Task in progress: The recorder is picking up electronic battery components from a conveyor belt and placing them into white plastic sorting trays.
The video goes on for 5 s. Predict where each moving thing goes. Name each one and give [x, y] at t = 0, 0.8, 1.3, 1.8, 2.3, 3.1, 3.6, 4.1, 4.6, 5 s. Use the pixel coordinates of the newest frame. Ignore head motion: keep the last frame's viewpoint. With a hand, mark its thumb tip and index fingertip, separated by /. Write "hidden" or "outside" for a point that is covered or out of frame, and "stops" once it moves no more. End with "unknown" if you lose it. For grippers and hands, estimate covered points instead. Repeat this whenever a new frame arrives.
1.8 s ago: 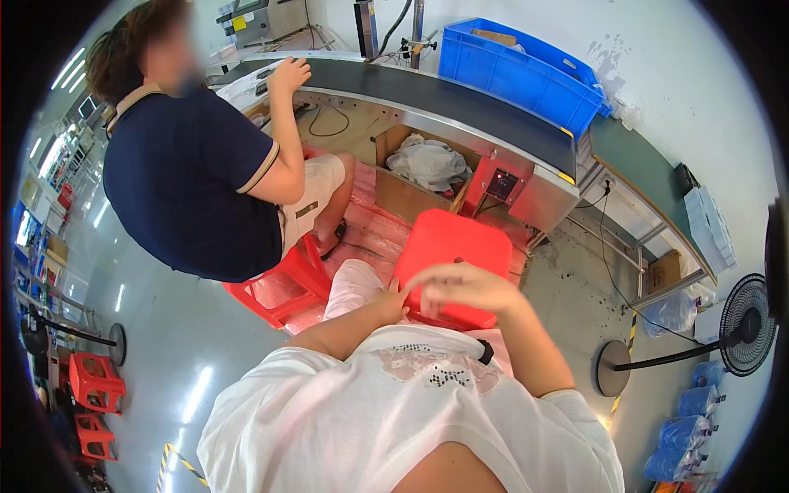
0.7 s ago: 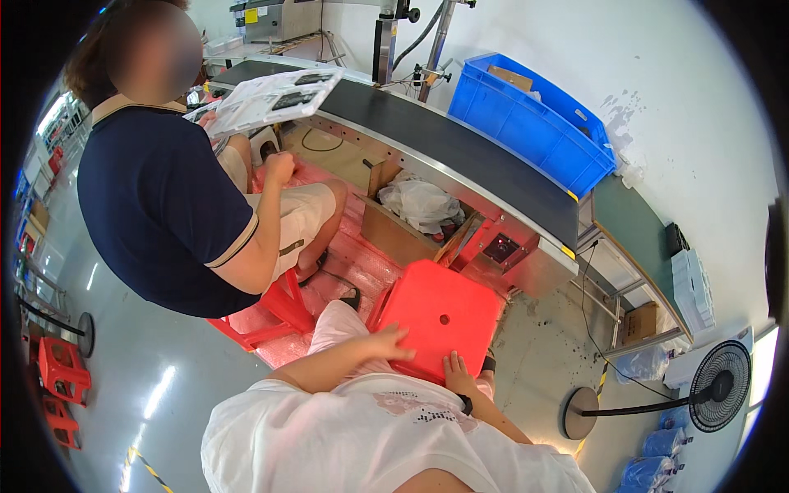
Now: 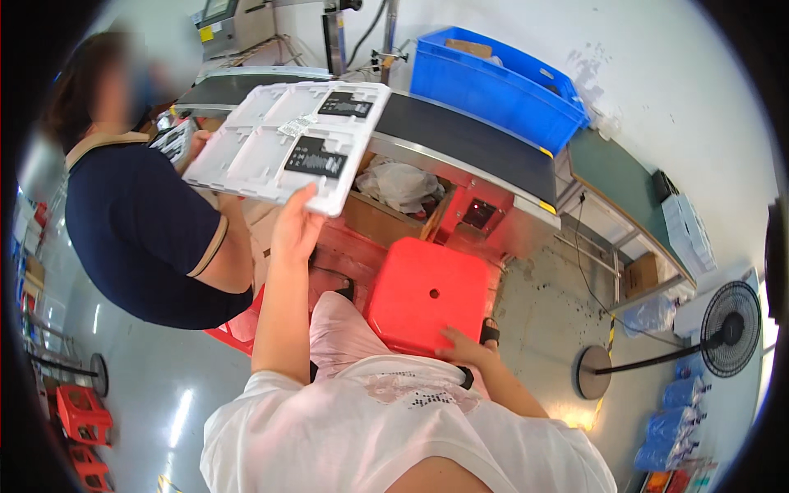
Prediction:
white plastic tray with two batteries: [293, 142] [543, 273] [596, 122] [580, 111] [577, 104] stops
stack of black batteries: hidden hidden hidden hidden hidden [333, 85] [333, 85] [333, 85] [333, 85] [389, 99]
left hand: [310, 187]/[311, 171] [446, 230]/[474, 246] [419, 326]/[419, 294] [418, 330]/[417, 299] [420, 325]/[417, 296] [418, 330]/[416, 300] [439, 298]/[440, 270] [588, 246]/[589, 180] [395, 287]/[387, 269] [359, 261]/[348, 260]
right hand: [436, 352]/[442, 327] [613, 325]/[602, 309] [626, 141]/[622, 137] [595, 118]/[588, 113] [592, 110]/[577, 124] [446, 365]/[455, 331] [430, 368]/[443, 333] [428, 358]/[442, 328] [449, 356]/[451, 348] [468, 126]/[466, 123]

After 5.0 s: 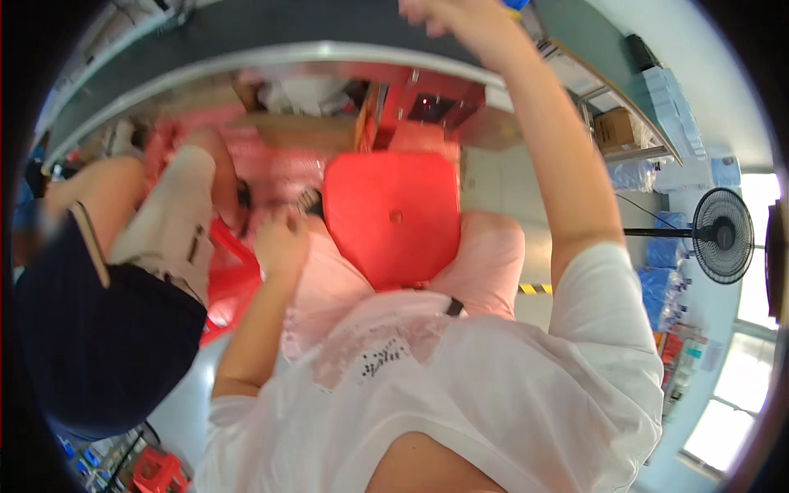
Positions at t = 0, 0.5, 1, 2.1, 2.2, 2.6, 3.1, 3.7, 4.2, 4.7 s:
left hand: [303, 216]/[290, 216] [312, 215]/[304, 220] [316, 220]/[308, 225] [325, 216]/[314, 222] [358, 215]/[341, 222] [440, 211]/[423, 230] [439, 212]/[426, 223] [432, 213]/[437, 213] [445, 214]/[437, 213] [443, 214]/[434, 214]
right hand: [410, 2]/outside [414, 8]/outside outside outside outside outside outside outside outside outside

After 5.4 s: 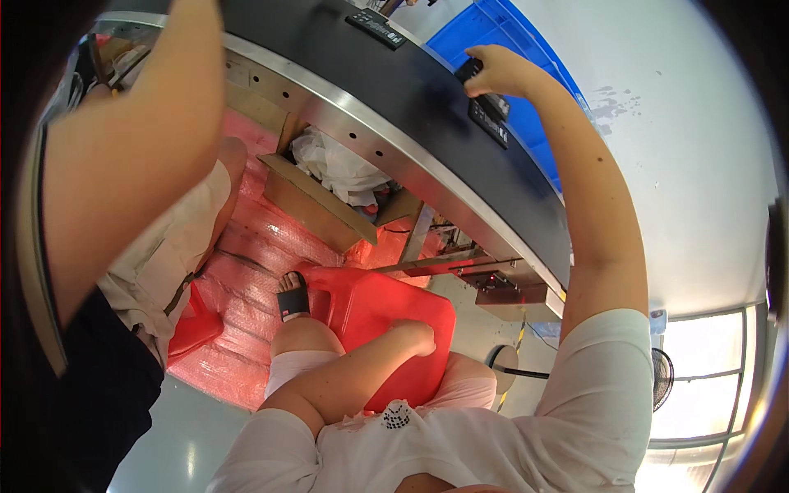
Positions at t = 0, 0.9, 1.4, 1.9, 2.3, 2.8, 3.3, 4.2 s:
stack of black batteries: [482, 89] [489, 97] [506, 131] [491, 88] [466, 89] [532, 155] [592, 234] [582, 227]
left hand: [425, 344]/[419, 340] [426, 351]/[413, 345] [430, 350]/[415, 344] [424, 349]/[416, 344] [427, 350]/[413, 343] [421, 348]/[407, 342] [406, 350]/[386, 350] [406, 332]/[385, 349]
right hand: [472, 90]/[472, 57] [484, 95]/[487, 56] [499, 135]/[496, 95] [479, 89]/[486, 50] [454, 84]/[455, 51] [527, 157]/[527, 129] [586, 230]/[594, 224] [580, 242]/[594, 223]

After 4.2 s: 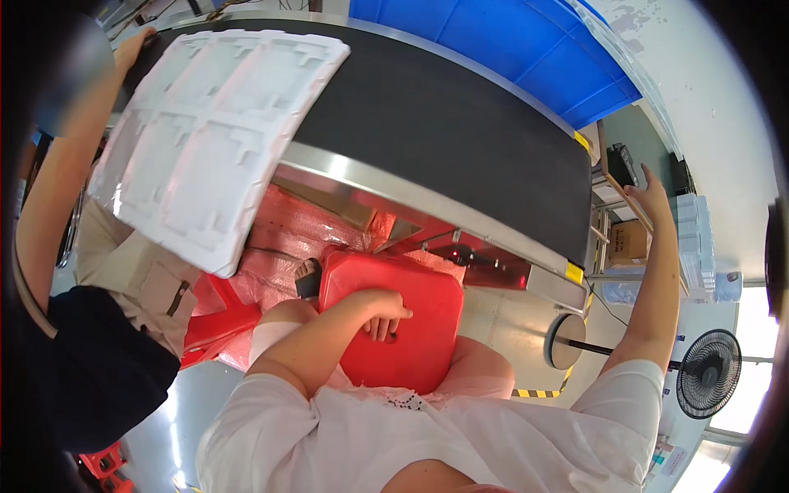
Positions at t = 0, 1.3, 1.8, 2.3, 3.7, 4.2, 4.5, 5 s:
white plastic sorting tray: [212, 138] [362, 292] [380, 295] [384, 323] [383, 338] stops
black L-shaped battery: hidden [79, 237] [79, 237] [79, 237] [437, 347] [428, 288] [427, 285] [421, 290]
black L-shaped battery: hidden hidden hidden [156, 53] hidden [306, 131] [352, 280] [363, 280]
left hand: [409, 313]/[389, 331] [375, 486]/[381, 474] [320, 335]/[309, 320] [317, 329]/[302, 308] [312, 37]/[260, 27] [311, 100]/[286, 115] [331, 261]/[327, 273] [359, 277]/[327, 267]
right hand: [624, 189]/[641, 162] [435, 385]/[423, 364] [432, 328]/[453, 316] [444, 340]/[457, 314] [453, 315]/[450, 286] [436, 273]/[445, 263] [416, 301]/[422, 280] [430, 325]/[454, 311]

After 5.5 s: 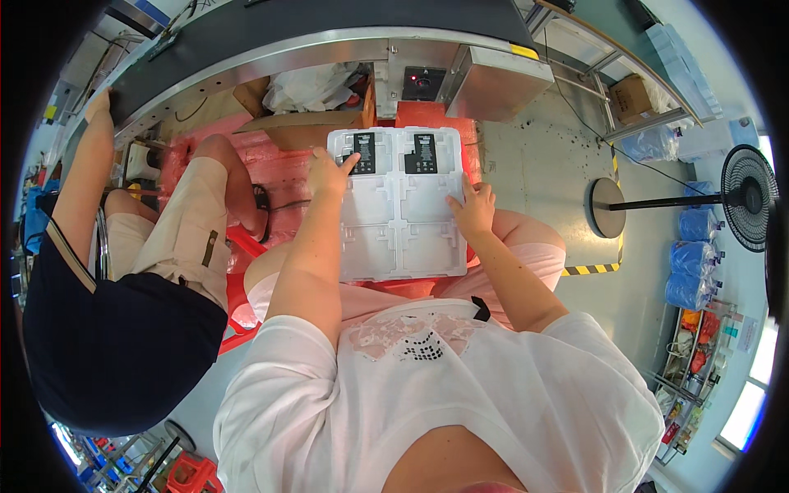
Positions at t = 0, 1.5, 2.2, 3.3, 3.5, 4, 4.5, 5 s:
black L-shaped battery: hidden [426, 156] [427, 195] stops
black L-shaped battery: [163, 47] hidden [332, 140] [368, 200] stops
black L-shaped battery: hidden hidden hidden outside outside outside [465, 199] [455, 256]
black L-shaped battery: hidden hidden hidden outside outside outside [322, 21] [376, 249]
left hand: [360, 157]/[323, 155] outside [322, 132]/[301, 140] [259, 101]/[261, 94] [216, 25]/[212, 14] outside [315, 22]/[290, 15] [360, 243]/[350, 239]
right hand: [451, 201]/[468, 175] [443, 143]/[426, 115] [428, 232]/[420, 210] outside outside outside [469, 198]/[464, 173] [451, 230]/[447, 206]

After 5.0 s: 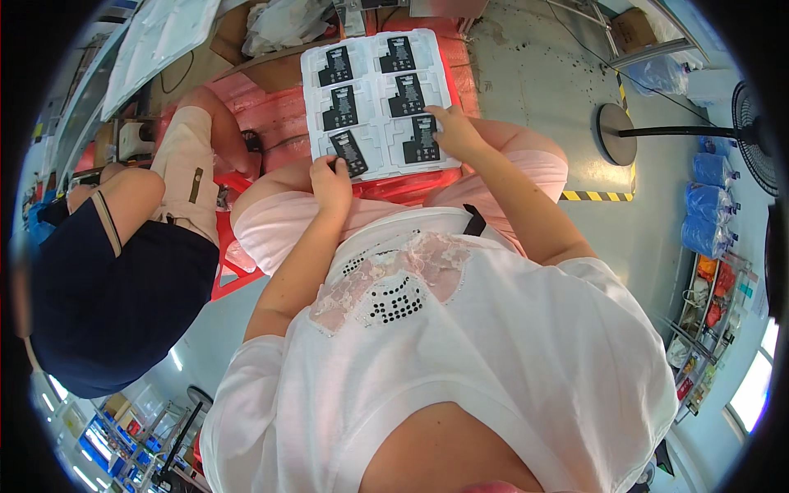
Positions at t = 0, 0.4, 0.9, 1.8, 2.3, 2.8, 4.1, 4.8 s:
white plastic sorting tray: [158, 43] [158, 43] [158, 43] [273, 135] [323, 120] [376, 119] [377, 118] [331, 78]
left hand: [340, 158]/[330, 157] [344, 165]/[325, 144] [288, 76]/[280, 71] [300, 205]/[311, 188] [383, 204]/[403, 199] [317, 151]/[313, 160] [321, 149]/[314, 155] outside
right hand: [433, 134]/[425, 110] [432, 173]/[416, 151] [434, 172]/[413, 153] [386, 99]/[350, 104] [384, 80]/[383, 74] [443, 102]/[457, 96] [447, 101]/[462, 117] outside

